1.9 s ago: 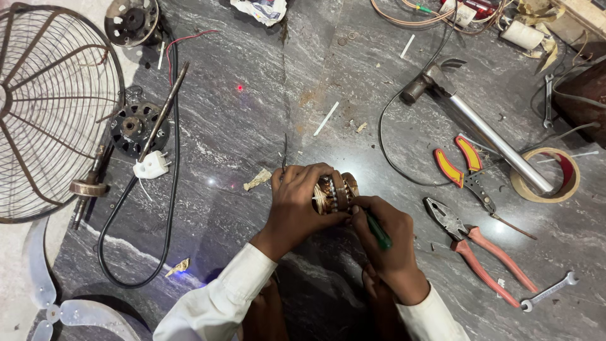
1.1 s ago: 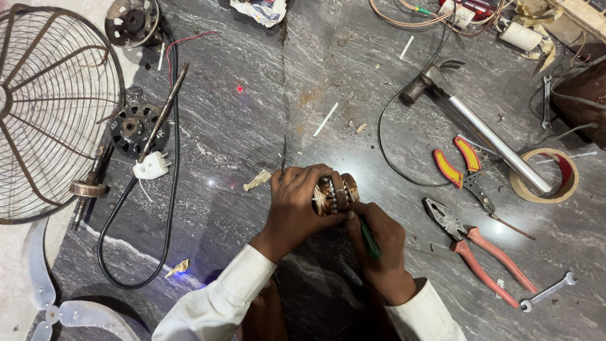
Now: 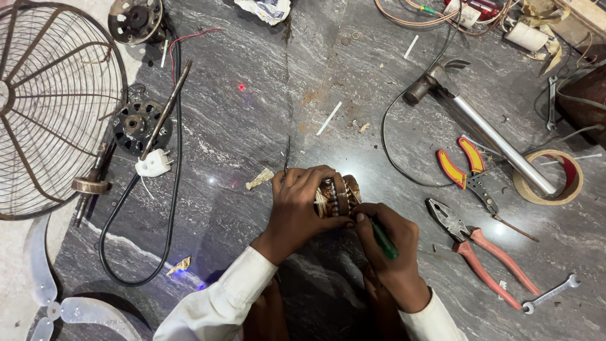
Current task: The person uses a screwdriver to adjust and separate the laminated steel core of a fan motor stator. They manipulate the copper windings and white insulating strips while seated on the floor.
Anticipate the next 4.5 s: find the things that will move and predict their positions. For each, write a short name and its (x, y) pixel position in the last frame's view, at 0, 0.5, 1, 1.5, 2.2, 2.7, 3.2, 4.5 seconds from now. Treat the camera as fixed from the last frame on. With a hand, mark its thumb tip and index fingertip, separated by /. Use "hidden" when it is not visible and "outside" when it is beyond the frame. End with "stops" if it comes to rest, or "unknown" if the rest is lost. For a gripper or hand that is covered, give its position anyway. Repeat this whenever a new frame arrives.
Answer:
fan motor stator with copper windings: (338, 197) (337, 198) (340, 200) (343, 200) (342, 163) (340, 158) (346, 160) (347, 162)
green-handled screwdriver: (379, 233) (377, 231) (378, 235) (380, 230) (382, 189) (379, 191) (384, 200) (380, 202)
left hand: (351, 224)/(332, 172) (351, 223)/(332, 174) (353, 225)/(334, 176) (350, 233)/(336, 171) (356, 195)/(338, 132) (352, 194)/(338, 131) (353, 196)/(345, 133) (351, 192)/(350, 137)
right hand: (361, 215)/(356, 211) (360, 213)/(355, 208) (361, 216)/(356, 214) (365, 212)/(361, 199) (362, 174)/(362, 167) (362, 172)/(360, 164) (368, 177)/(367, 172) (367, 180)/(367, 175)

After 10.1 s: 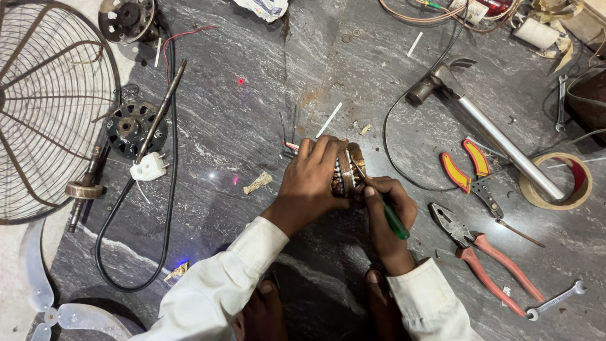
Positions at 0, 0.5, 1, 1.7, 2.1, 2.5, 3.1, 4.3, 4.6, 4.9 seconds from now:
green-handled screwdriver: (387, 212) (393, 206) (405, 202) (380, 209) (389, 207) (391, 206) (379, 209) (394, 197) (395, 204) (383, 213)
left hand: (345, 208)/(339, 147) (348, 207)/(338, 146) (350, 208)/(337, 146) (347, 206)/(338, 146) (347, 206)/(336, 142) (349, 204)/(338, 146) (348, 201)/(342, 141) (351, 195)/(346, 139) (346, 201)/(344, 142) (349, 201)/(342, 144)
right hand: (370, 189)/(367, 182) (374, 182)/(369, 179) (385, 179)/(378, 175) (363, 186)/(362, 180) (370, 184)/(365, 179) (372, 184)/(365, 179) (362, 185)/(360, 182) (375, 177)/(367, 174) (378, 182)/(368, 176) (365, 188)/(358, 184)

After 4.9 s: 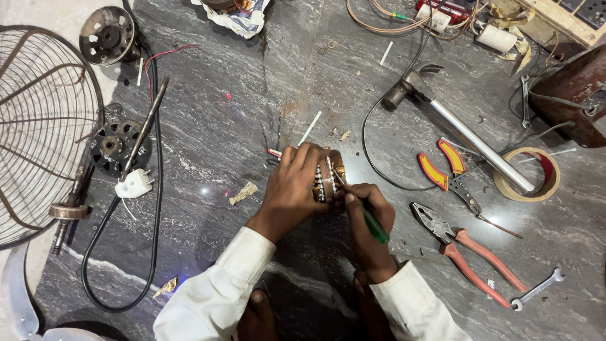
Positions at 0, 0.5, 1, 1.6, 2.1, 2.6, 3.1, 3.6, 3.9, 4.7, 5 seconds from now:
left hand: (335, 208)/(324, 154) (328, 207)/(327, 151) (328, 208)/(325, 152) (337, 206)/(326, 150) (331, 207)/(326, 149) (338, 199)/(326, 142) (318, 171)/(310, 160) (309, 161)/(311, 152) (309, 156)/(310, 154) (312, 164)/(315, 158) (308, 161)/(313, 150)

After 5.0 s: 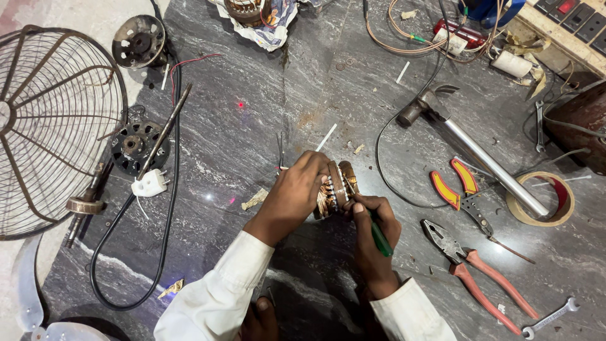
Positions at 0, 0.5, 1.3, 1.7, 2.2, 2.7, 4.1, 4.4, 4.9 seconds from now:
fan motor stator with copper windings: (336, 189) (337, 188) (326, 185) (320, 185) (323, 177) (332, 179) (334, 184) (344, 183) (343, 187)
green-handled screwdriver: (374, 230) (374, 230) (380, 207) (371, 203) stops
left hand: (319, 175)/(324, 165) (320, 171)/(324, 163) (308, 168)/(306, 171) (297, 169)/(300, 173) (288, 176)/(295, 179) (298, 187)/(306, 179) (301, 189)/(306, 183) (306, 186)/(309, 189) (304, 185)/(308, 182)
right hand: (358, 204)/(354, 202) (357, 204)/(353, 202) (383, 208)/(383, 178) (340, 184)/(340, 179) (343, 181)/(341, 163) (349, 193)/(354, 161) (352, 201)/(356, 168) (368, 196)/(375, 165) (363, 207)/(379, 176)

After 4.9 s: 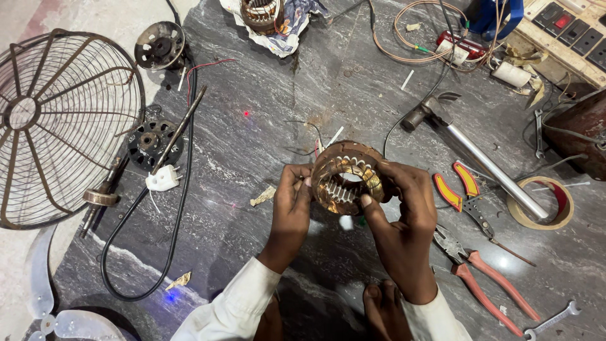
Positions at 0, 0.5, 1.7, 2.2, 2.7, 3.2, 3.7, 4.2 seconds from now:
fan motor stator with copper windings: (347, 179) (352, 180) (378, 178) (378, 181) (367, 186) (363, 186) (362, 189) (350, 187)
left hand: (310, 179)/(315, 176) (311, 178)/(315, 175) (334, 181)/(336, 178) (361, 190)/(353, 172) (357, 186)/(300, 150) (356, 204)/(339, 186) (340, 200)/(352, 191) (315, 186)/(317, 191)
right hand: (366, 196)/(382, 167) (374, 198)/(392, 169) (403, 195)/(389, 173) (394, 187)/(381, 183) (377, 199)/(368, 200) (375, 209)/(358, 192) (384, 201)/(357, 186) (380, 207)/(374, 186)

